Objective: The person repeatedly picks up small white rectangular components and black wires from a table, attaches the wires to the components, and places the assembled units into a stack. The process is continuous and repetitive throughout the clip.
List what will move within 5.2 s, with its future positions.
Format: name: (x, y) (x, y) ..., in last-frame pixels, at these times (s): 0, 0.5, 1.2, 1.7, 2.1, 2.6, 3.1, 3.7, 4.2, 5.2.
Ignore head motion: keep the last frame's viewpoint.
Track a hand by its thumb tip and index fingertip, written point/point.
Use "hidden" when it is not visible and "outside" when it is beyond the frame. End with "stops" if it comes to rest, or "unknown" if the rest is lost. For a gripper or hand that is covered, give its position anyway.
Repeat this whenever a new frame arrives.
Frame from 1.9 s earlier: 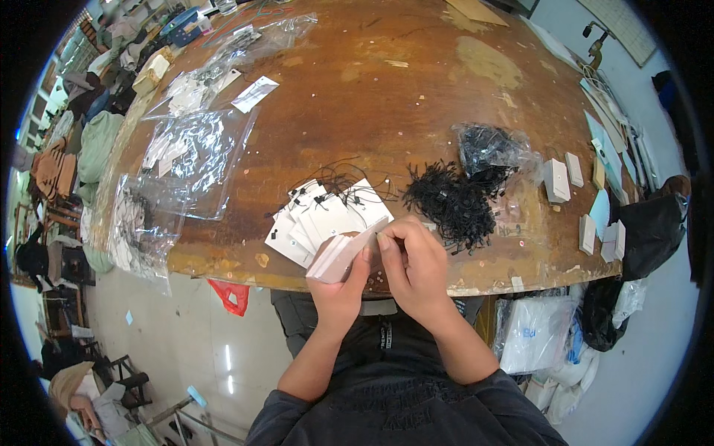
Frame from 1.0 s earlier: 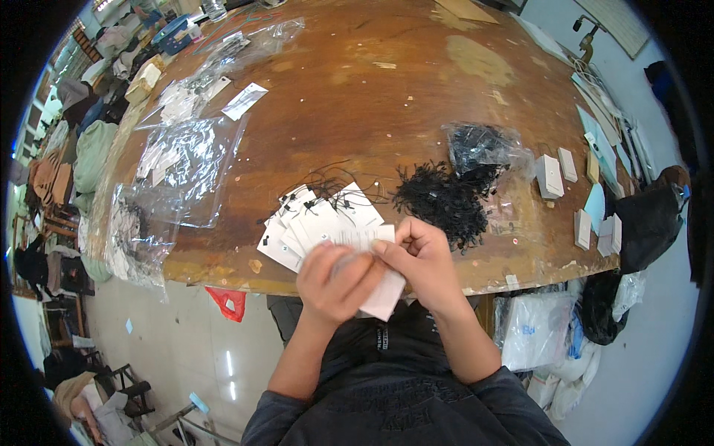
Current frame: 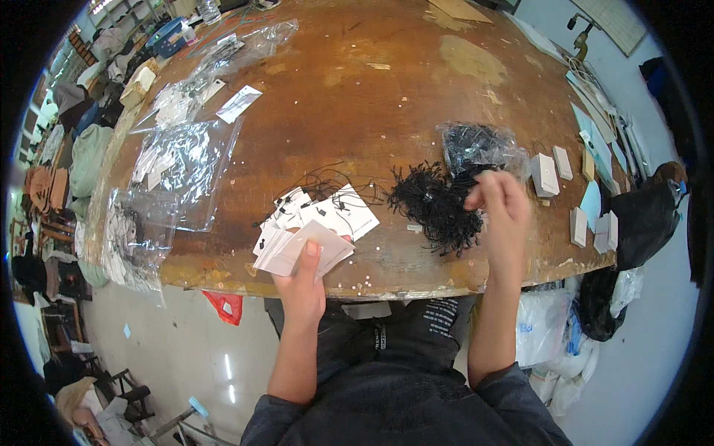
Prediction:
stack of white paper tags: (299, 252) (327, 261) (342, 266) (387, 257) (379, 255) (335, 250) (335, 274) (331, 290) (230, 243) (329, 250)
white paper tag: hidden hidden hidden hidden hidden (364, 235) (354, 245) (367, 245) (313, 226) (313, 226)
black tag string: hidden (458, 176) (425, 204) (400, 224) (505, 212) (382, 242) (363, 228) (378, 241) (338, 213) hidden
left hand: (311, 243)/(301, 229) (357, 261)/(346, 243) (372, 269)/(363, 245) (405, 264)/(401, 246) (396, 261)/(390, 246) (355, 248)/(346, 231) (358, 253)/(350, 243) (358, 262)/(353, 258) (228, 235)/(221, 225) (355, 245)/(342, 228)
right hand: (488, 179)/(480, 188) (460, 180)/(456, 165) (430, 199)/(433, 196) (411, 232)/(412, 227) (536, 191)/(523, 196) (391, 232)/(390, 231) (367, 236)/(373, 235) (434, 174)/(433, 190) (408, 259)/(401, 243) (378, 243)/(377, 233)

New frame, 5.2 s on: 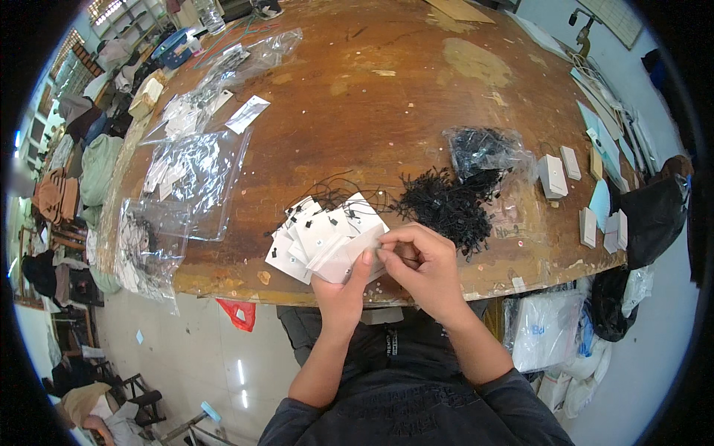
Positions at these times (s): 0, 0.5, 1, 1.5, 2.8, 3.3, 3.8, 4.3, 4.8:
stack of white paper tags: (340, 258) (349, 281) (339, 281) (247, 247) (332, 255) (327, 259) (366, 280) (271, 260) (339, 284)
white paper tag: (367, 239) (367, 242) (340, 240) (313, 237) (313, 237) (313, 237) hidden hidden hidden
white paper tag: hidden hidden hidden hidden (353, 238) (347, 238) (347, 236) (329, 236) (329, 236)
black tag string: (382, 246) (373, 236) (352, 230) (333, 225) hidden hidden hidden hidden hidden
black tag string: hidden hidden hidden hidden (372, 244) (361, 250) (378, 248) (329, 236) (329, 236)
left hand: (365, 252)/(352, 236) (372, 262)/(362, 246) (361, 260)/(351, 250) (264, 231)/(253, 222) (349, 252)/(335, 231) (344, 246)/(338, 238) (366, 270)/(370, 259) (292, 237)/(276, 235) (366, 264)/(359, 258)
right hand: (387, 251)/(387, 241) (377, 242)/(384, 234) (439, 179)/(443, 182) (401, 213)/(398, 204) (380, 241)/(380, 238) (369, 257)/(375, 249) (374, 254)/(380, 253) (465, 202)/(471, 201) (484, 189)/(480, 196)

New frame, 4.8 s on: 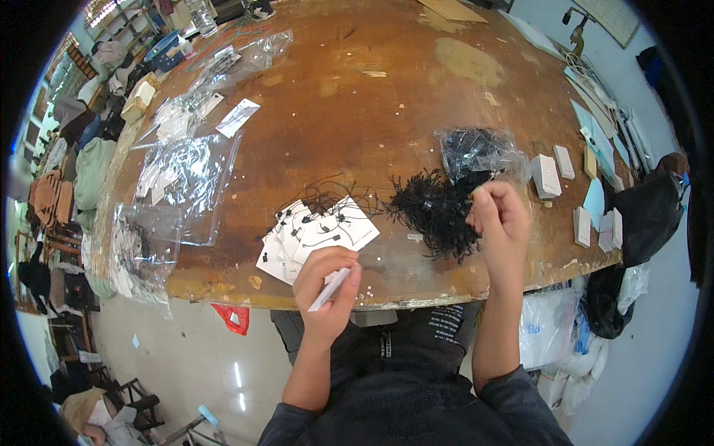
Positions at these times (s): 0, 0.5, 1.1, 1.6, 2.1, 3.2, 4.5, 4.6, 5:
stack of white paper tags: (329, 289) (358, 283) (374, 296) (341, 269) (326, 268) (378, 296) (326, 266) (334, 267) (325, 270)
white paper tag: hidden hidden hidden hidden (352, 244) (371, 250) (312, 237) (312, 237) hidden
black tag string: (473, 198) (392, 256) (380, 264) (467, 227) (363, 244) (389, 249) hidden hidden hidden
black tag string: hidden hidden hidden hidden hidden hidden (496, 193) (474, 189) (377, 262)
left hand: (356, 268)/(349, 262) (387, 286)/(387, 272) (396, 292)/(395, 278) (355, 263)/(356, 249) (351, 258)/(341, 245) (371, 271)/(378, 267) (353, 262)/(335, 245) (359, 267)/(344, 247) (337, 261)/(321, 234)
right hand: (475, 191)/(471, 197) (400, 256)/(405, 255) (390, 271)/(392, 267) (483, 202)/(481, 222) (368, 246)/(372, 235) (422, 209)/(426, 220) (491, 173)/(489, 169) (477, 176)/(476, 172) (396, 253)/(395, 253)

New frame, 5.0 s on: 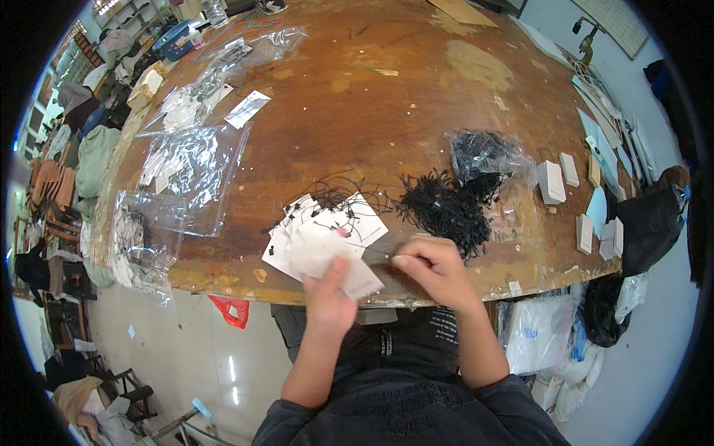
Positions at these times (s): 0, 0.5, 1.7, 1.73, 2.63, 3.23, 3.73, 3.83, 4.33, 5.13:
stack of white paper tags: (332, 265) (329, 253) (260, 254) (261, 256) (386, 292) (344, 259) (372, 280) (388, 295) (258, 243) (347, 276)
white paper tag: hidden (359, 234) (329, 240) (329, 240) (329, 240) hidden hidden hidden hidden hidden
white paper tag: hidden hidden hidden hidden hidden (374, 239) (361, 239) (382, 246) (351, 256) (351, 256)
black tag string: (385, 260) (380, 235) (326, 222) (326, 222) hidden hidden hidden hidden hidden hidden
black tag string: hidden hidden hidden hidden (423, 256) (377, 250) (380, 246) hidden hidden hidden
left hand: (345, 257)/(329, 229) (356, 248)/(340, 229) (284, 232)/(275, 227) (285, 235)/(274, 228) (402, 289)/(401, 277) (364, 256)/(358, 244) (370, 268)/(377, 257) (379, 276)/(389, 268) (254, 232)/(256, 215) (379, 276)/(366, 266)
right hand: (405, 251)/(404, 251) (386, 237)/(384, 233) (477, 207)/(481, 215) (478, 206)/(481, 215) (456, 221)/(449, 226) (382, 256)/(385, 254) (386, 256)/(388, 259) (393, 254)/(397, 261) (473, 203)/(480, 209) (493, 197)/(495, 194)

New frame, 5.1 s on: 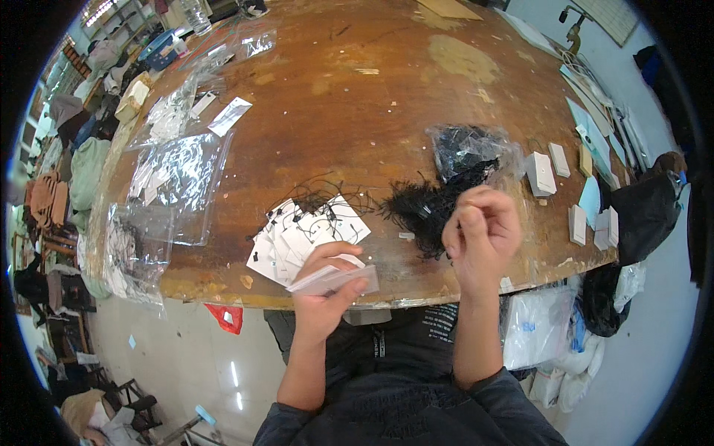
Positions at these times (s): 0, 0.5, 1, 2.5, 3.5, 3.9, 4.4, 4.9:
stack of white paper tags: (329, 280) (397, 247) (398, 257) (357, 283) (339, 281) (355, 281) (241, 244) (265, 255)
white paper tag: hidden hidden hidden (336, 237) (349, 244) (334, 242) (292, 231) (292, 231)
pile of black strings: (424, 213) (435, 216) (414, 200) stops
black tag string: (459, 217) (464, 204) (458, 211) (363, 242) (367, 246) (361, 243) hidden hidden
left hand: (362, 278)/(348, 269) (412, 241)/(412, 223) (415, 251)/(411, 224) (357, 267)/(361, 253) (350, 260)/(344, 251) (354, 268)/(357, 256) (251, 228)/(250, 216) (273, 243)/(275, 230)
right hand: (474, 193)/(476, 190) (479, 196)/(478, 192) (455, 215)/(462, 209) (370, 253)/(366, 248) (368, 250)/(374, 244) (369, 247)/(373, 240) (400, 180)/(405, 172) (419, 166)/(420, 157)

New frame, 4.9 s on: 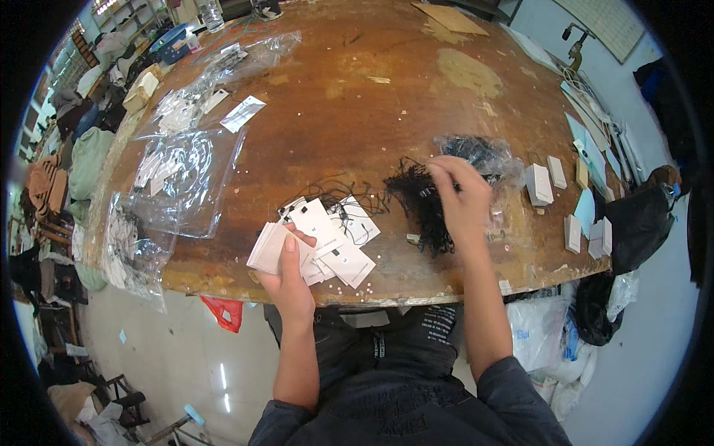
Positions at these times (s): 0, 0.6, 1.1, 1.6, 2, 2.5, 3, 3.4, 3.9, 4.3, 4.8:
stack of white paper tags: (277, 250) (365, 271) (340, 248) (331, 261) (364, 275) (312, 272) (336, 271) (357, 275) (365, 278) (368, 275) (315, 257)
white paper tag: hidden hidden hidden (358, 236) (350, 234) (322, 212) stops
black tag string: (428, 173) (377, 241) (372, 239) (366, 236) (368, 242) hidden hidden hidden hidden hidden hidden
black tag string: hidden hidden hidden hidden hidden hidden hidden hidden (462, 202) (412, 237) (424, 254)
left hand: (287, 238)/(288, 225) (365, 260)/(372, 241) (347, 240)/(349, 226) (356, 249)/(348, 240) (362, 268)/(369, 256) (326, 256)/(323, 248) (345, 266)/(345, 254) (368, 272)/(366, 262) (379, 273)/(377, 263) (392, 273)/(392, 264) (326, 248)/(336, 236)
right hand: (428, 172)/(429, 163) (384, 249)/(377, 241) (435, 239)/(441, 247) (371, 240)/(375, 237) (373, 248)/(380, 252) (438, 215)/(442, 209) (458, 204)/(459, 197) (438, 219)/(441, 212) (476, 205)/(477, 209) (425, 226)/(412, 223) (423, 245)/(421, 243)

